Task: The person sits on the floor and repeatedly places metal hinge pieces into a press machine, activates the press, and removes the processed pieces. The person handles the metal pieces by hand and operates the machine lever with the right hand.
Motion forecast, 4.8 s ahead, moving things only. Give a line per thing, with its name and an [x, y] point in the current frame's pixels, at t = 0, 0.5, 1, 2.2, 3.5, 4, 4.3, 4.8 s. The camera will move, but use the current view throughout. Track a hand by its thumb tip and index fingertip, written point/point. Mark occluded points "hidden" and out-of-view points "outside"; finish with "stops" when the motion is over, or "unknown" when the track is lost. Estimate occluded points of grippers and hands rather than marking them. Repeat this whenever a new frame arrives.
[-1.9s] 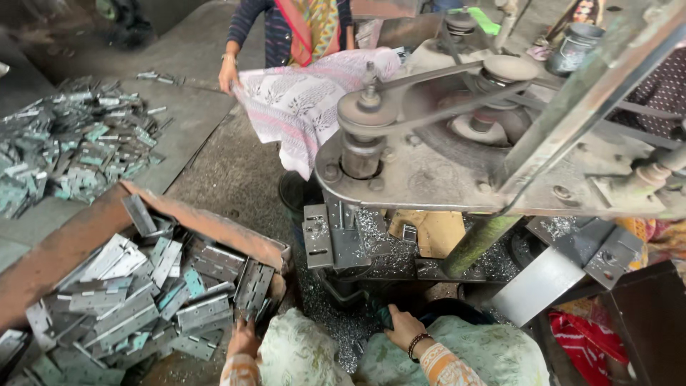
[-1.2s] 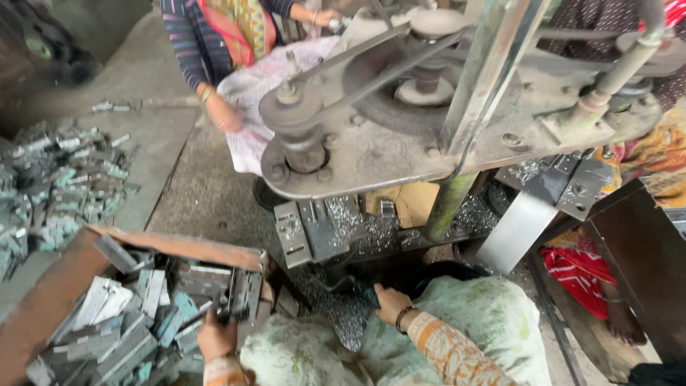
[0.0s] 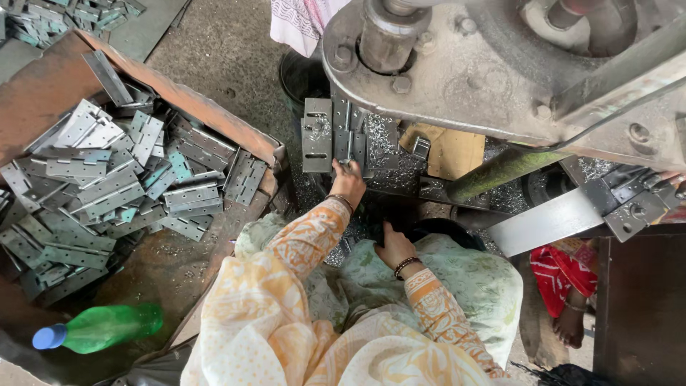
steel hinge: [349, 148] [352, 135] [352, 135] [350, 131] [346, 115] [349, 113] [347, 128] [345, 156]
machine lever with dark green grip: [375, 232] [374, 246] [379, 233] [373, 243] [377, 240] [374, 244] [378, 236] [378, 236]
left hand: [354, 182]/[349, 169] [357, 175]/[352, 164] [356, 171]/[346, 160] [352, 167]/[343, 157] [346, 154]/[342, 140] [345, 153]/[342, 139] [345, 171]/[342, 157] [356, 176]/[337, 157]

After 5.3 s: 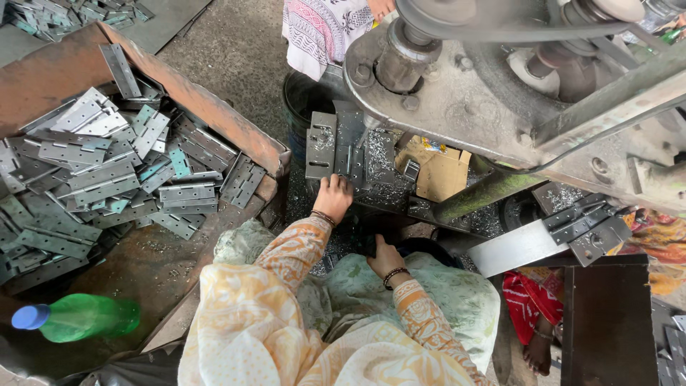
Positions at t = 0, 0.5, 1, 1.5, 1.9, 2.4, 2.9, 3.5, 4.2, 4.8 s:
steel hinge: [348, 163] [363, 184] [356, 171] [354, 159] [354, 155] [353, 158] [352, 151] [352, 144] [355, 136] [355, 125]
left hand: [344, 194]/[344, 185] [335, 176]/[332, 166] [336, 173]/[335, 151] [352, 186]/[347, 180] [350, 187]/[346, 182] [350, 188]/[345, 182] [347, 182]/[343, 175] [346, 175]/[344, 163] [350, 177]/[346, 166] [352, 167]/[346, 152]
right hand: [368, 258]/[378, 236] [372, 215]/[385, 198] [369, 200]/[363, 186] [367, 259]/[378, 231] [368, 259]/[377, 234] [363, 265]/[375, 239] [371, 259]/[380, 233] [367, 261]/[376, 235] [364, 261]/[374, 236] [360, 263]/[372, 239]

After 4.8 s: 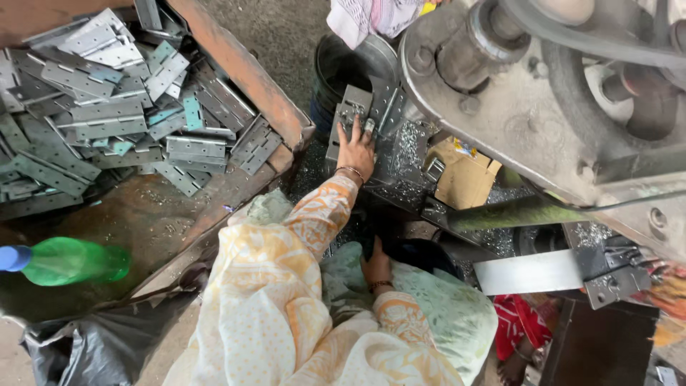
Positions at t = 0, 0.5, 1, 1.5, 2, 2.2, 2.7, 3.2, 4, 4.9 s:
steel hinge: [255, 146] [255, 146] [255, 146] [259, 152] [235, 135] [298, 138] [375, 158] [373, 156] [370, 153] [374, 142]
left hand: [374, 155]/[370, 137] [288, 133]/[286, 126] [235, 162]/[229, 148] [234, 145]/[234, 128] [214, 125]/[208, 109] [267, 123]/[266, 103] [369, 195]/[384, 186] [361, 169]/[360, 148] [360, 183]/[373, 169] [365, 173]/[374, 161]
right hand: [358, 254]/[376, 232] [368, 253]/[382, 230] [365, 254]/[379, 231] [371, 260]/[385, 236] [372, 252]/[384, 230] [370, 252]/[384, 228] [369, 250]/[383, 226] [369, 250]/[382, 225] [369, 250]/[384, 226] [360, 257]/[377, 235]

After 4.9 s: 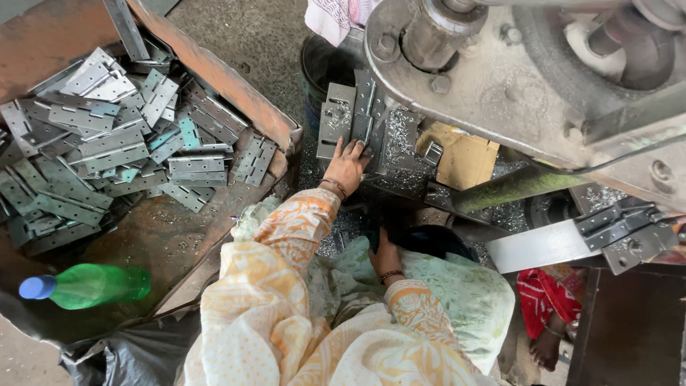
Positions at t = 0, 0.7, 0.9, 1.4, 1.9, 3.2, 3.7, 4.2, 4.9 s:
steel hinge: [367, 135] [367, 122] [367, 123] [364, 121] [366, 116] [369, 102] [360, 144] [363, 165] [369, 159]
left hand: [361, 167]/[368, 155] [362, 154]/[356, 144] [363, 157]/[355, 149] [362, 157]/[357, 148] [355, 155]/[353, 149] [362, 142]/[358, 128] [349, 182]/[347, 175] [355, 174]/[355, 163] [348, 158]/[347, 132]
right hand: [370, 252]/[384, 228] [368, 247]/[380, 224] [372, 246]/[385, 222] [366, 247]/[379, 223] [377, 246]/[388, 221] [367, 251]/[381, 223] [373, 244]/[383, 221] [369, 240]/[383, 222] [384, 190]/[386, 177]

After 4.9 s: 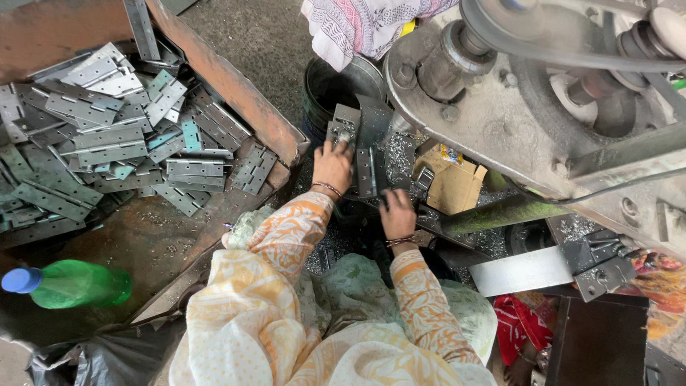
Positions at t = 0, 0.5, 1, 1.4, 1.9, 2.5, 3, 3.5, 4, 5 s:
steel hinge: [371, 173] [368, 159] [370, 153] [369, 139] [367, 135] [370, 132] [370, 130] [371, 121] stops
steel hinge: [254, 169] [254, 169] [254, 169] [254, 169] [254, 169] [254, 169] [254, 169] [254, 169] [254, 169] [246, 156]
left hand: [351, 170]/[351, 145] [359, 187]/[357, 172] [360, 184]/[358, 167] [360, 171]/[356, 162] [359, 166]/[358, 155] [359, 171]/[359, 156] [363, 175]/[361, 159] [364, 164]/[360, 148] [347, 152]/[344, 136] [241, 177]/[237, 165]
right hand: [382, 204]/[386, 191] [367, 259]/[383, 233] [364, 264]/[379, 237] [360, 257]/[376, 236] [367, 259]/[379, 235] [370, 256]/[382, 234] [361, 261]/[375, 240] [369, 259]/[381, 238] [363, 258]/[377, 235] [362, 256]/[375, 235]

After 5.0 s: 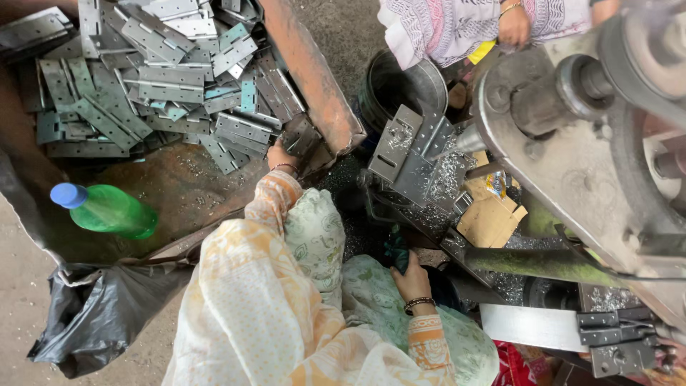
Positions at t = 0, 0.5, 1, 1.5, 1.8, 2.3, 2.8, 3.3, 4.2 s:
steel hinge: [301, 137] [354, 138] [417, 177] [419, 171] [421, 164] [420, 167] [425, 155] [427, 155] [426, 147]
machine lever with dark green grip: [397, 251] [395, 255] [398, 253] [400, 256] [395, 258] [388, 262] [396, 256] stops
left hand: [288, 156]/[287, 142] [332, 150]/[351, 128] [403, 210]/[419, 204] [408, 192]/[411, 185] [405, 189]/[409, 183] [404, 196]/[409, 185] [411, 181]/[413, 174] [406, 179]/[404, 168] [404, 180]/[407, 166]

